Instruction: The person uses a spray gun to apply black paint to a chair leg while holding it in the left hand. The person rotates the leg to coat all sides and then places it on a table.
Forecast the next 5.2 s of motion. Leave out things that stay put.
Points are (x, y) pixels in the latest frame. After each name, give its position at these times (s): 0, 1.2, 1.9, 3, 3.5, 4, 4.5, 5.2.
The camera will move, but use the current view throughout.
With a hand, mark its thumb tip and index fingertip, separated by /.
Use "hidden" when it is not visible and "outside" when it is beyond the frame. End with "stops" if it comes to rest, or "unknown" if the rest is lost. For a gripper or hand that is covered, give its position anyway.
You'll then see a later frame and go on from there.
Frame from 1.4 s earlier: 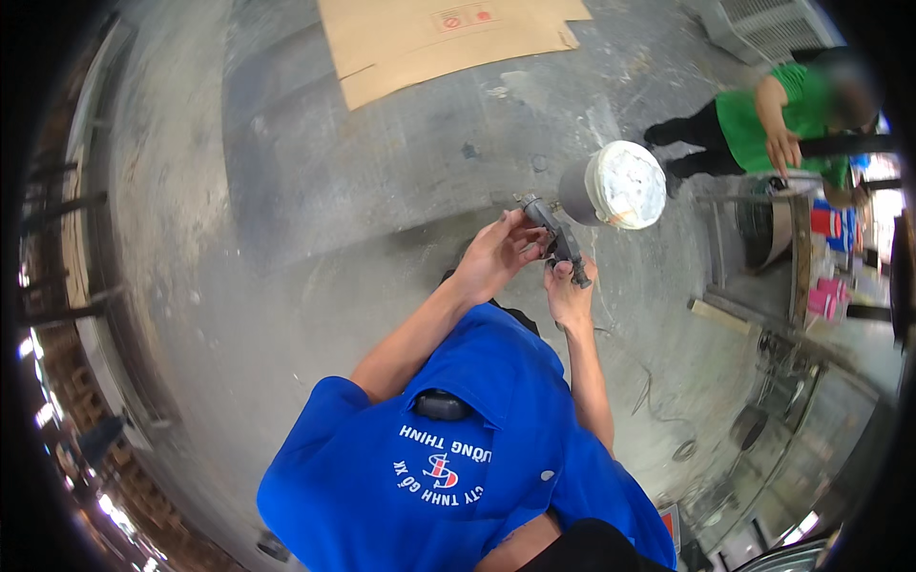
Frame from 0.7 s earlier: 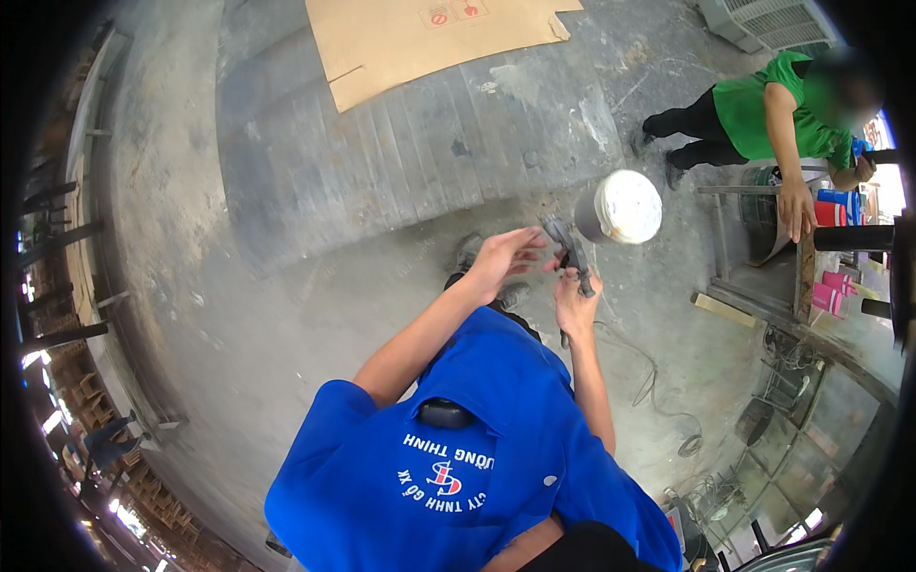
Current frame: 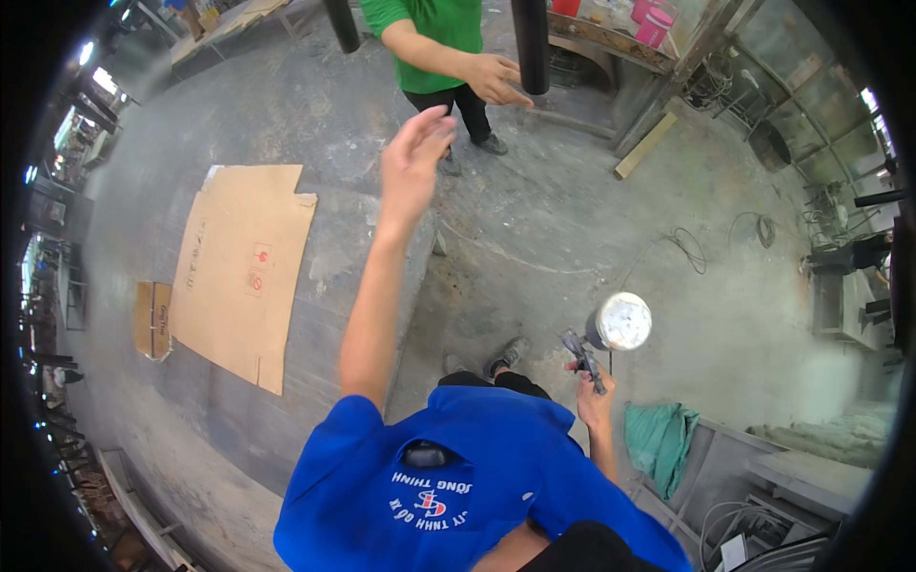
spray gun with paint cup: (595, 346) (618, 344) (612, 354) (624, 270) (641, 266) (645, 253) (651, 213) (653, 269)
black wooden chair: (527, 29) (368, 7) (418, 2) (434, 13) (440, 18) (457, 18) (496, 20) outside
black air hose: (673, 246) (575, 276) (617, 278) (573, 251) (571, 234) (572, 234) (573, 219) (583, 206)
left hand: (441, 130)/(442, 112) (413, 173)/(412, 141) (350, 136)/(367, 99) (447, 147)/(457, 119) (453, 139)/(459, 115) (467, 137)/(470, 118) (507, 157)/(506, 133) outside
right hand: (582, 369)/(576, 369) (592, 341)/(588, 333) (585, 356)/(572, 356) (580, 283)/(584, 276) (596, 269)/(597, 273) (607, 256)/(605, 257) (614, 220)/(612, 223) (629, 270)/(610, 273)

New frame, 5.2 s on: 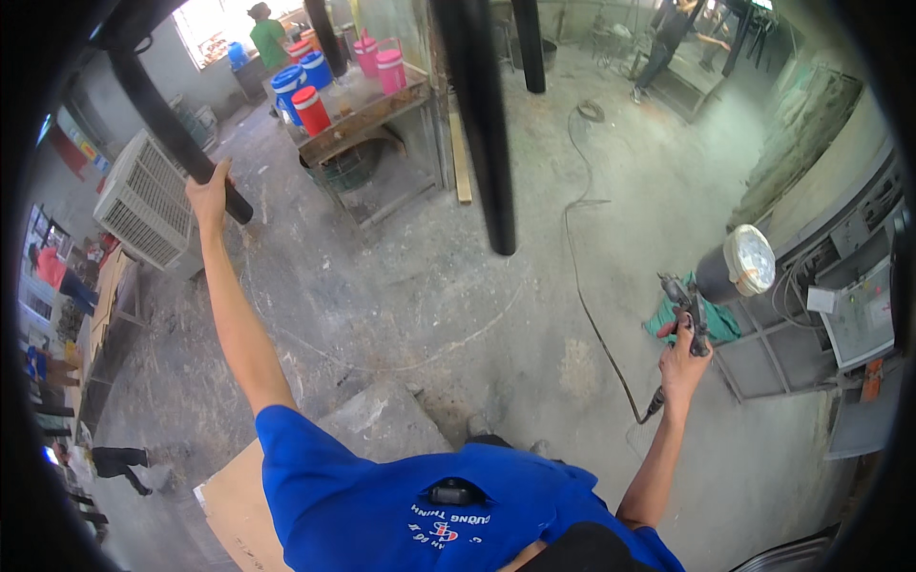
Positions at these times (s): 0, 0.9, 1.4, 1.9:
spray gun with paint cup: (701, 293) (555, 296) (463, 334) (506, 260)
black air hose: (580, 293) (575, 408) (602, 377) (599, 359)
right hand: (686, 316)/(669, 332) (546, 324)/(541, 343) (469, 374)/(466, 372) (489, 297)/(488, 298)

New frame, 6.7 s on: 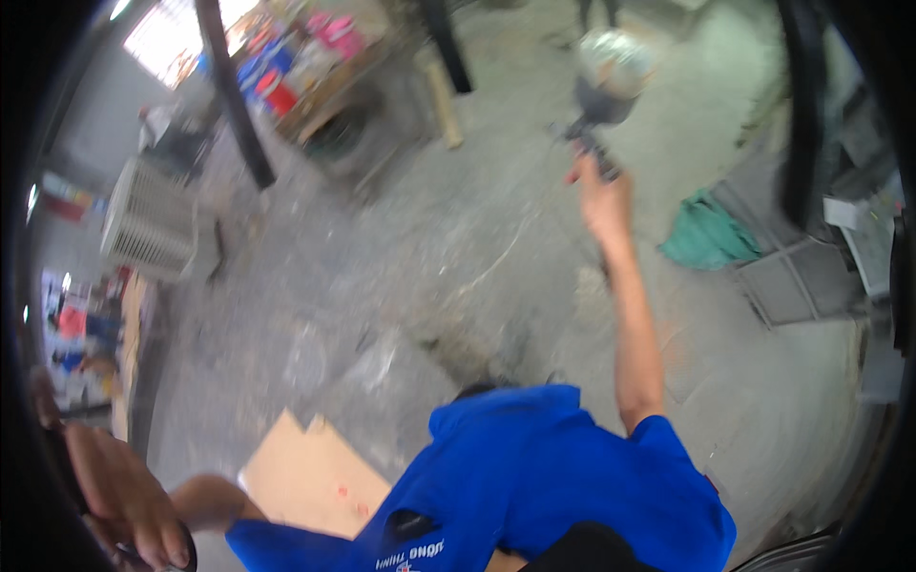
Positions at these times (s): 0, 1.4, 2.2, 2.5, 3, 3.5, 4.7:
spray gun with paint cup: (595, 122) (683, 72) (709, 36) (703, 11) outside outside outside
black wooden chair: (215, 71) (200, 33) hidden hidden hidden hidden hidden
black air hose: hidden (649, 84) (663, 31) (662, 6) outside outside outside
right hand: (579, 152)/(576, 175) (683, 86)/(677, 90) (704, 38)/(699, 43) (696, 12)/(693, 15) outside stops

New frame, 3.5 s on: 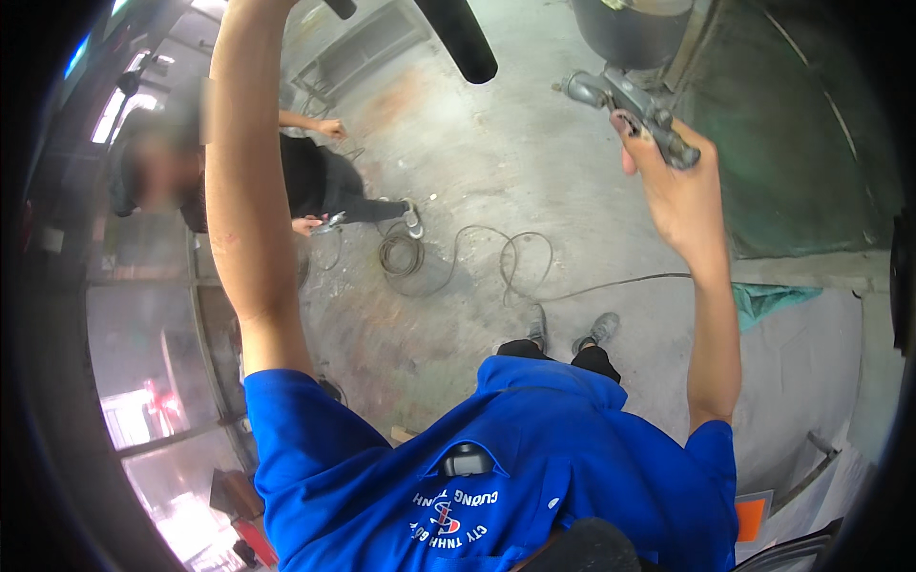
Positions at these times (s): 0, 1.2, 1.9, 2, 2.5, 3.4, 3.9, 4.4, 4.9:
spray gun with paint cup: (627, 83) (705, 128) (462, 2) outside outside (696, 187) (703, 197) stops
black wooden chair: (455, 29) (478, 12) outside outside outside outside outside stops
black air hose: (594, 287) (592, 341) (543, 154) (545, 138) (513, 83) (576, 206) (567, 235) (565, 274) (651, 335)
right hand: (622, 126)/(629, 162) (681, 173)/(672, 191) (475, 30)/(473, 37) (486, 14)/(484, 23) outside (672, 195)/(658, 205) (684, 212)/(665, 232) (686, 222)/(674, 228) (691, 218)/(683, 227)

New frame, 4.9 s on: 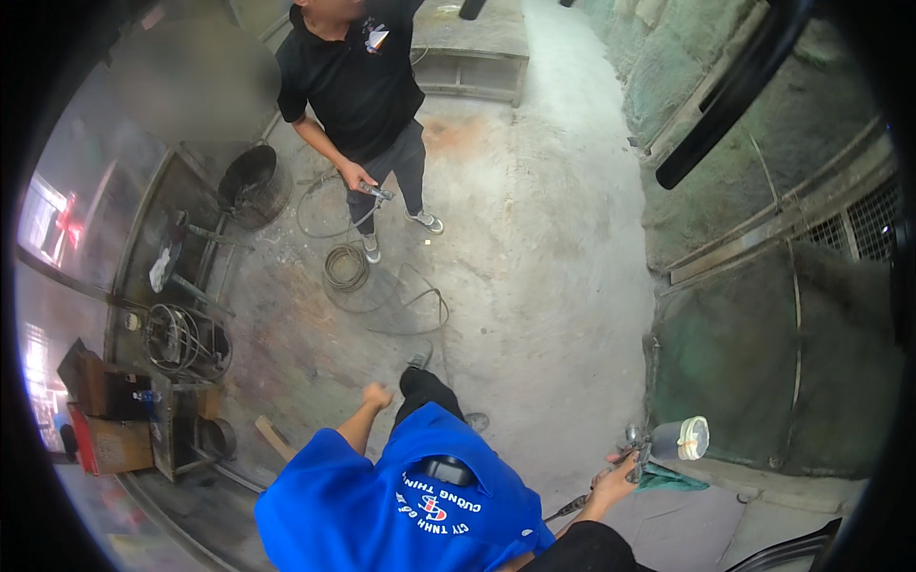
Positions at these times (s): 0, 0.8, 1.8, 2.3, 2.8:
spray gun with paint cup: (653, 446) (651, 419) (645, 439) (642, 437) (646, 427)
black air hose: (558, 512) (510, 496) (494, 472) (495, 474) (508, 483)
left hand: (391, 395)/(383, 390) (345, 354)/(344, 350) (400, 312)/(400, 305) (404, 312)/(403, 308) (430, 303)/(432, 297)
right hand: (636, 454)/(625, 452) (631, 427)/(617, 426) (625, 439)/(611, 438) (624, 438)/(611, 436) (625, 429)/(613, 427)

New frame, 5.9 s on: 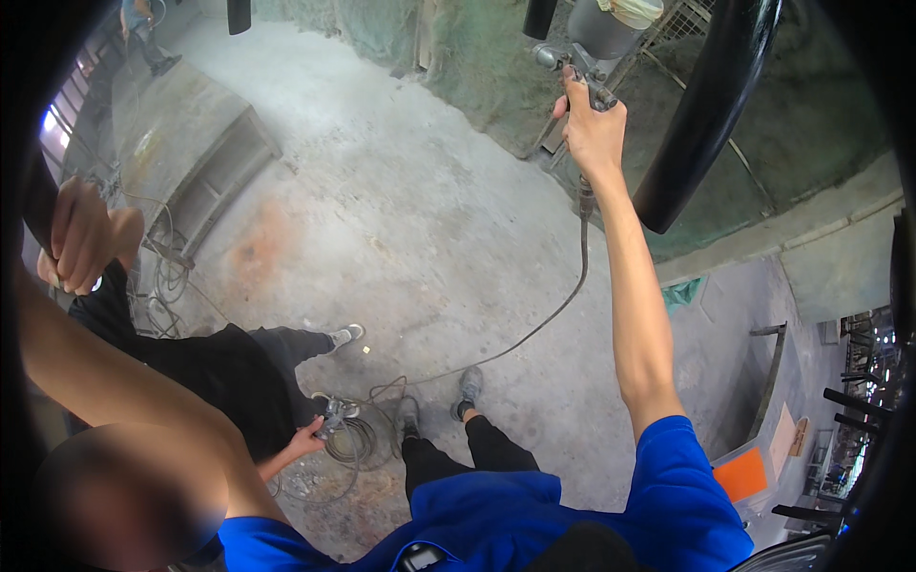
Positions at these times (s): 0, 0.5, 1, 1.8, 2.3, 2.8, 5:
spray gun with paint cup: (590, 54) (613, 68) (573, 25) (666, 424) (689, 537) (741, 502) outside
black air hose: (544, 323) (561, 342) (537, 306) (533, 492) hidden hidden outside
right hand: (567, 75)/(561, 107) (592, 79)/(583, 113) (547, 39)/(543, 63) (646, 448)/(640, 439) (673, 542)/(672, 538) (720, 510)/(724, 504) outside

